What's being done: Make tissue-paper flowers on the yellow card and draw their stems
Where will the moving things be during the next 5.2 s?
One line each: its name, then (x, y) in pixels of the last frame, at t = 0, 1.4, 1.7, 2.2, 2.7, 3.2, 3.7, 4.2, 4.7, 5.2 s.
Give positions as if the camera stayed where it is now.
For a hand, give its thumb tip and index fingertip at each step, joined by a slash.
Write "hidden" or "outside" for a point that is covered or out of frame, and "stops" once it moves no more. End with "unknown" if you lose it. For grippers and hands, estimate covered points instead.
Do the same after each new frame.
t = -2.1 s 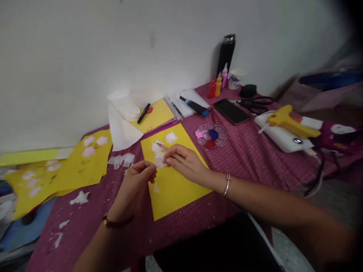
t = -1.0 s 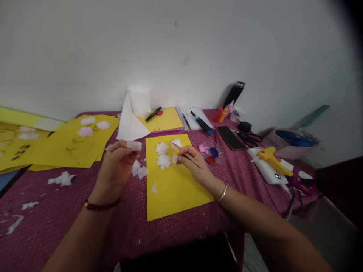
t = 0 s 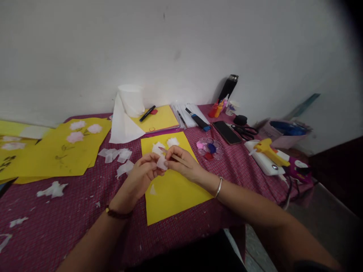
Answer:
wooden craft stick: (177, 159) (187, 163) (188, 162) (189, 163) (187, 163) (186, 157) (189, 155) (187, 149) (187, 149) (184, 154)
small white tissue square: (162, 163) (159, 163) (160, 161) (161, 162) (162, 163) (161, 158) (169, 164) (177, 155) (171, 161) (168, 159)
left hand: (161, 164)/(160, 161) (156, 158)/(158, 158) (159, 163)/(156, 158) (164, 163)/(158, 161) (159, 163)/(157, 157) (158, 158)/(154, 155) (167, 167)/(165, 165) (174, 158)/(176, 150) (164, 169)/(167, 169) (163, 160)/(163, 163)
right hand: (164, 165)/(169, 160) (179, 162)/(171, 165) (180, 161)/(172, 163) (180, 161)/(172, 163) (179, 161)/(171, 164) (180, 153)/(172, 157) (179, 153)/(172, 158) (184, 143)/(183, 149) (180, 148)/(181, 153) (174, 156)/(174, 160)

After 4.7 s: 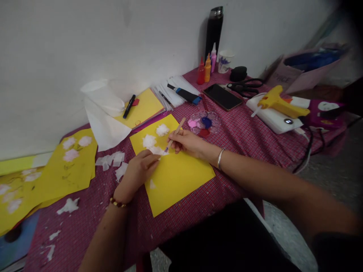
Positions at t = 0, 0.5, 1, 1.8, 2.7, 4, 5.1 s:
wooden craft stick: (175, 134) (173, 141) (169, 151) (175, 139) (172, 148) (171, 149) (172, 145)
small white tissue square: hidden hidden hidden (111, 164) (151, 161) (147, 171) (152, 157)
left hand: (158, 162)/(162, 161) (155, 154)/(156, 155) (156, 154)/(156, 155) (108, 169)/(110, 170) (156, 164)/(156, 162) (148, 177)/(152, 162) (153, 161)/(156, 148)
right hand: (167, 135)/(169, 141) (163, 146)/(164, 151) (162, 155)/(159, 158) (168, 141)/(167, 147) (160, 155)/(158, 157) (159, 156)/(157, 160) (158, 150)/(160, 152)

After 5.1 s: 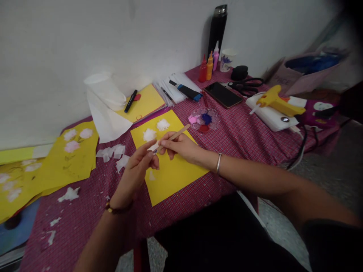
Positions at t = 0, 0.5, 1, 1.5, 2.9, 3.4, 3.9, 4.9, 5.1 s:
wooden craft stick: (172, 138) (173, 142) (170, 147) (168, 157) (173, 139) (177, 136) (175, 137) (174, 139) (168, 134)
small white tissue square: hidden hidden hidden (122, 163) (124, 161) (151, 145) (154, 147) (157, 149) (147, 144)
left hand: (154, 152)/(157, 140) (156, 159)/(150, 162) (151, 153)/(149, 158) (152, 154)/(149, 158) (136, 168)/(139, 170) (153, 149)/(153, 150) (149, 148)/(152, 152) (158, 156)/(160, 151) (146, 146)/(148, 144)
right hand: (160, 142)/(161, 144) (163, 149)/(163, 150) (163, 151)/(159, 153) (162, 158)/(160, 159) (163, 144)/(166, 146) (164, 141)/(162, 142) (164, 141)/(160, 142) (164, 138)/(157, 141) (161, 137)/(157, 136)

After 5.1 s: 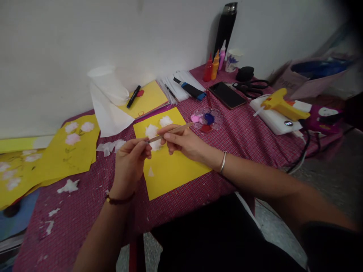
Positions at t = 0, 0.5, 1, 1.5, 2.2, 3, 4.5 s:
wooden craft stick: (170, 132) (175, 130) (176, 131) (169, 144) (167, 164) (168, 156) (169, 164)
small white tissue square: (149, 141) (159, 141) (158, 142) (158, 142) hidden hidden hidden
left hand: (147, 143)/(149, 141) (155, 149)/(155, 138) (156, 145)/(157, 147) (157, 144)/(156, 146) (154, 139)/(151, 149) (152, 140)/(153, 147) (153, 142)/(153, 148)
right hand: (162, 135)/(159, 134) (174, 125)/(172, 129) (169, 130)/(169, 135) (163, 146)/(160, 150) (164, 164)/(163, 164) (164, 155)/(161, 157) (165, 163)/(165, 162)

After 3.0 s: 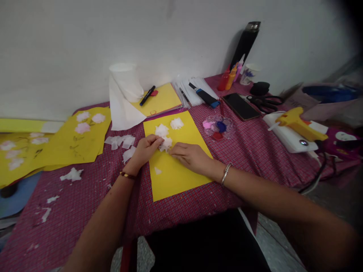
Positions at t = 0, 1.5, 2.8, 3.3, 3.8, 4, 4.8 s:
wooden craft stick: (177, 157) (177, 166) (182, 143) (189, 136) (192, 133) stops
left hand: (162, 140)/(162, 146) (163, 142)/(161, 147) (151, 139)/(151, 136) (162, 151)/(161, 138) (163, 150)/(164, 146) (164, 149)/(165, 146) (165, 146)/(167, 137)
right hand: (173, 156)/(169, 158) (173, 165)/(172, 164) (178, 144)/(174, 149) (182, 135)/(180, 140) (187, 131)/(185, 135) stops

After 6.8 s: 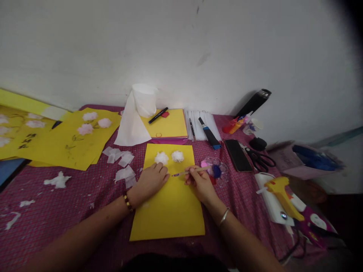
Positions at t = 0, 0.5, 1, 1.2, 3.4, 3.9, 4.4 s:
wooden craft stick: (189, 172) (187, 173) (189, 173) (199, 168) (136, 164) (122, 166) (114, 178)
left hand: (166, 174)/(164, 175) (165, 177)/(165, 173) (123, 173)/(121, 173) (122, 168)/(117, 172) (141, 168)/(142, 177) (137, 168)/(128, 182) (125, 183)/(118, 200)
right hand: (189, 168)/(186, 171) (188, 169)/(185, 171) (188, 170)/(186, 171) (199, 164)/(194, 165) unknown

